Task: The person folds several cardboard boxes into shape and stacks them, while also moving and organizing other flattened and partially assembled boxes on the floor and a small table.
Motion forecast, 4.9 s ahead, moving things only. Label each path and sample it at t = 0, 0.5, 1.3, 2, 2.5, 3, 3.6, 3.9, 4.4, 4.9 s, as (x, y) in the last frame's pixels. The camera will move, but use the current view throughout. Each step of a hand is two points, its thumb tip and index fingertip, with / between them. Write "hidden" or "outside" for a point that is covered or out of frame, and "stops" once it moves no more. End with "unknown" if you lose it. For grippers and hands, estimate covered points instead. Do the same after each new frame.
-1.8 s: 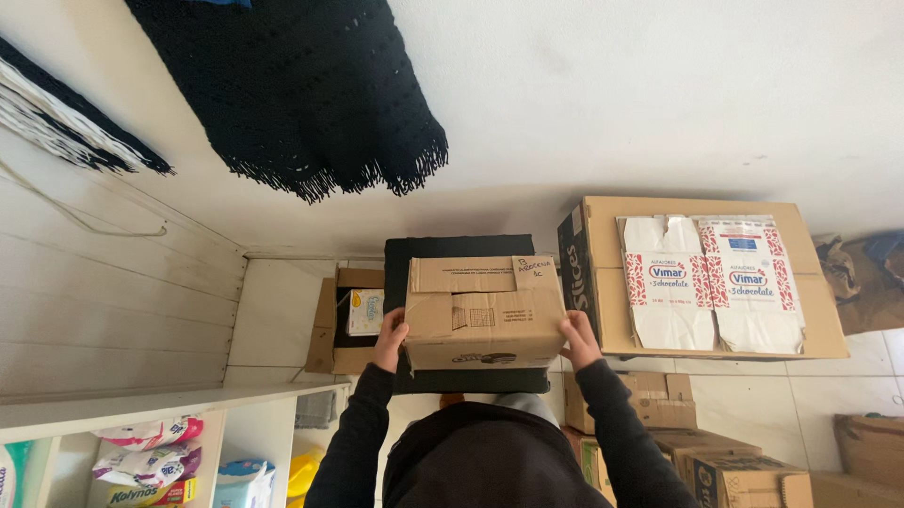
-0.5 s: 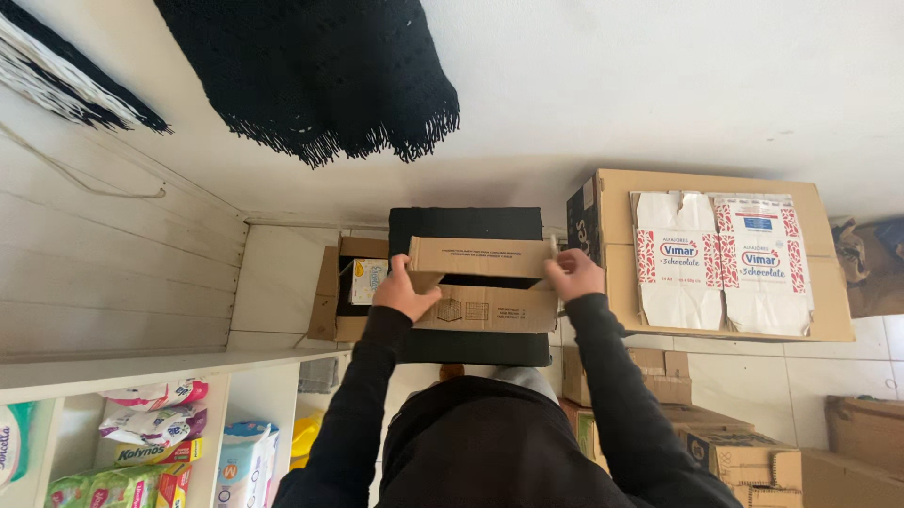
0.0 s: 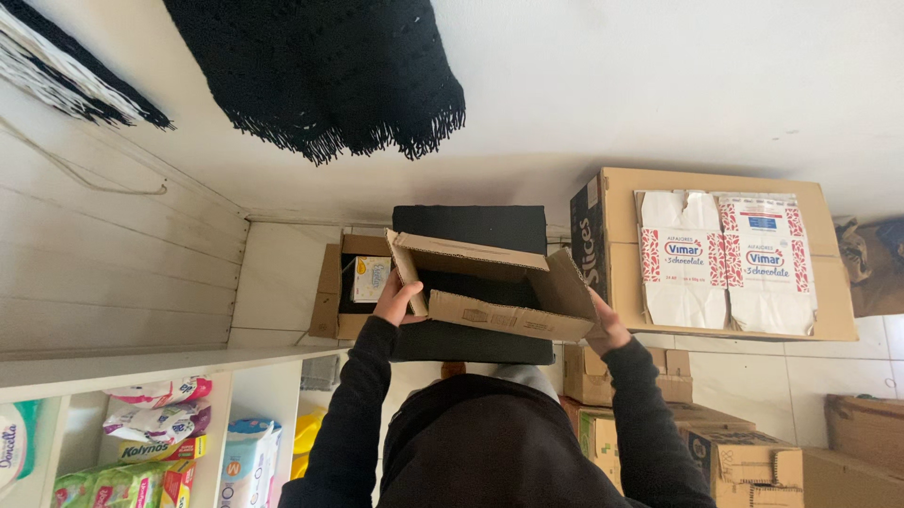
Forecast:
brown Oreo cardboard box: (487, 286) (475, 282) (492, 306) (646, 288) (711, 265) (719, 270) (730, 265) stops
left hand: (422, 275)/(400, 260) (395, 270)/(391, 266) (390, 292)/(380, 286) (569, 292)/(558, 274) (640, 270)/(623, 263) (640, 275)/(614, 261) (614, 369)/(627, 365) (584, 401)/(598, 403) (600, 439)/(606, 449) (639, 440)/(644, 448)
right hand: (622, 312)/(572, 277) (550, 340)/(563, 322) (593, 321)/(599, 312) (776, 359)/(791, 358) (833, 330)/(858, 331) (809, 352)/(838, 347) (694, 489)/(712, 468) outside outside outside

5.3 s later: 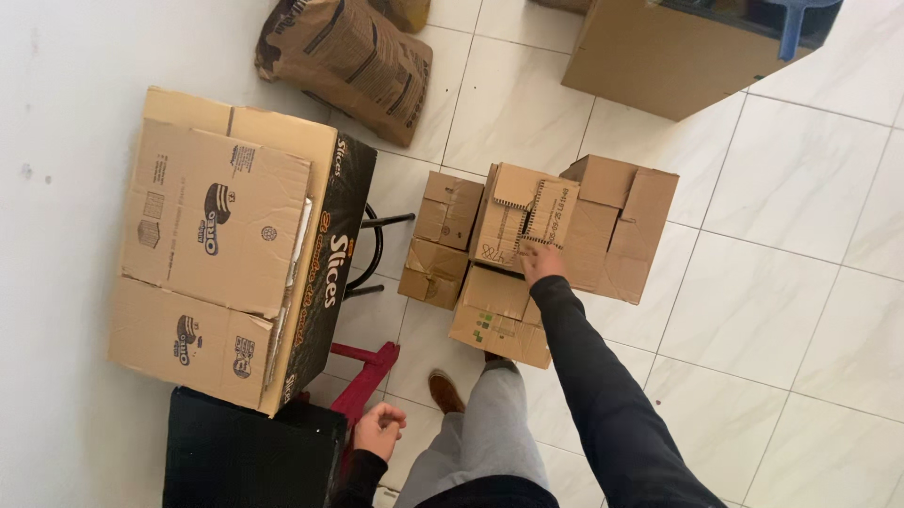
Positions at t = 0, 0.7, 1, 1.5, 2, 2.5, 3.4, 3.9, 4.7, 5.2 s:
cardboard box with blue 'triple' print: (523, 220) (517, 219) (518, 214) (449, 336) outside outside outside outside outside outside
left hand: (392, 425)/(403, 420) (392, 432)/(402, 421) (391, 441)/(403, 430) (408, 407)/(404, 395) outside outside outside outside outside outside
right hand: (524, 255)/(524, 244) (511, 249)/(514, 237) (512, 246)/(509, 242) (490, 333)/(484, 336) outside outside outside (236, 474)/(232, 477) outside/(277, 495) (221, 460)/(242, 438)

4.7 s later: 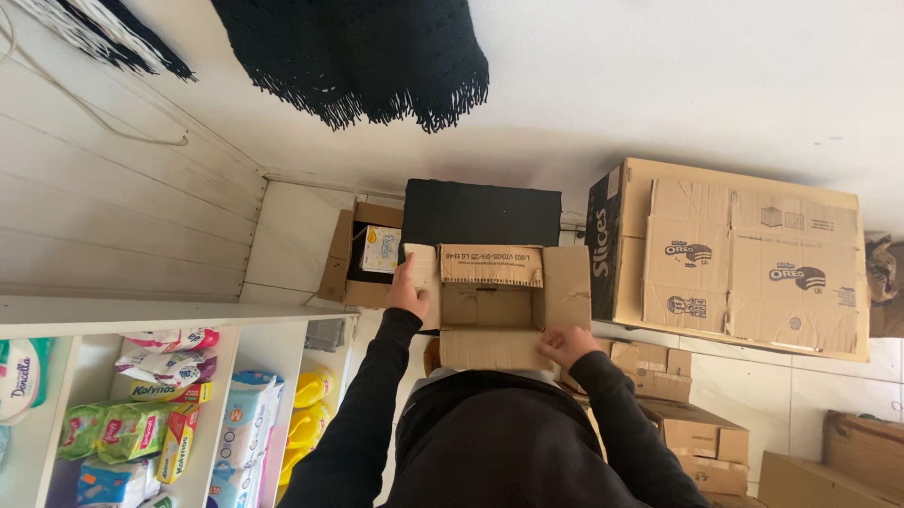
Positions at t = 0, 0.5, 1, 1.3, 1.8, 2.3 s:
cardboard box with blue 'triple' print: (492, 299) (500, 288) (492, 276) (484, 291) (493, 280) (480, 288)
left hand: (422, 287)/(412, 251) (416, 265)/(432, 274) (401, 249)/(425, 240) (440, 288)/(423, 263) (479, 309)/(447, 245) (428, 270)/(401, 250)
right hand: (540, 346)/(543, 343) (589, 303)/(575, 299) (600, 266)/(562, 264) (530, 293)/(551, 261) (494, 274)/(546, 264) (535, 291)/(530, 280)

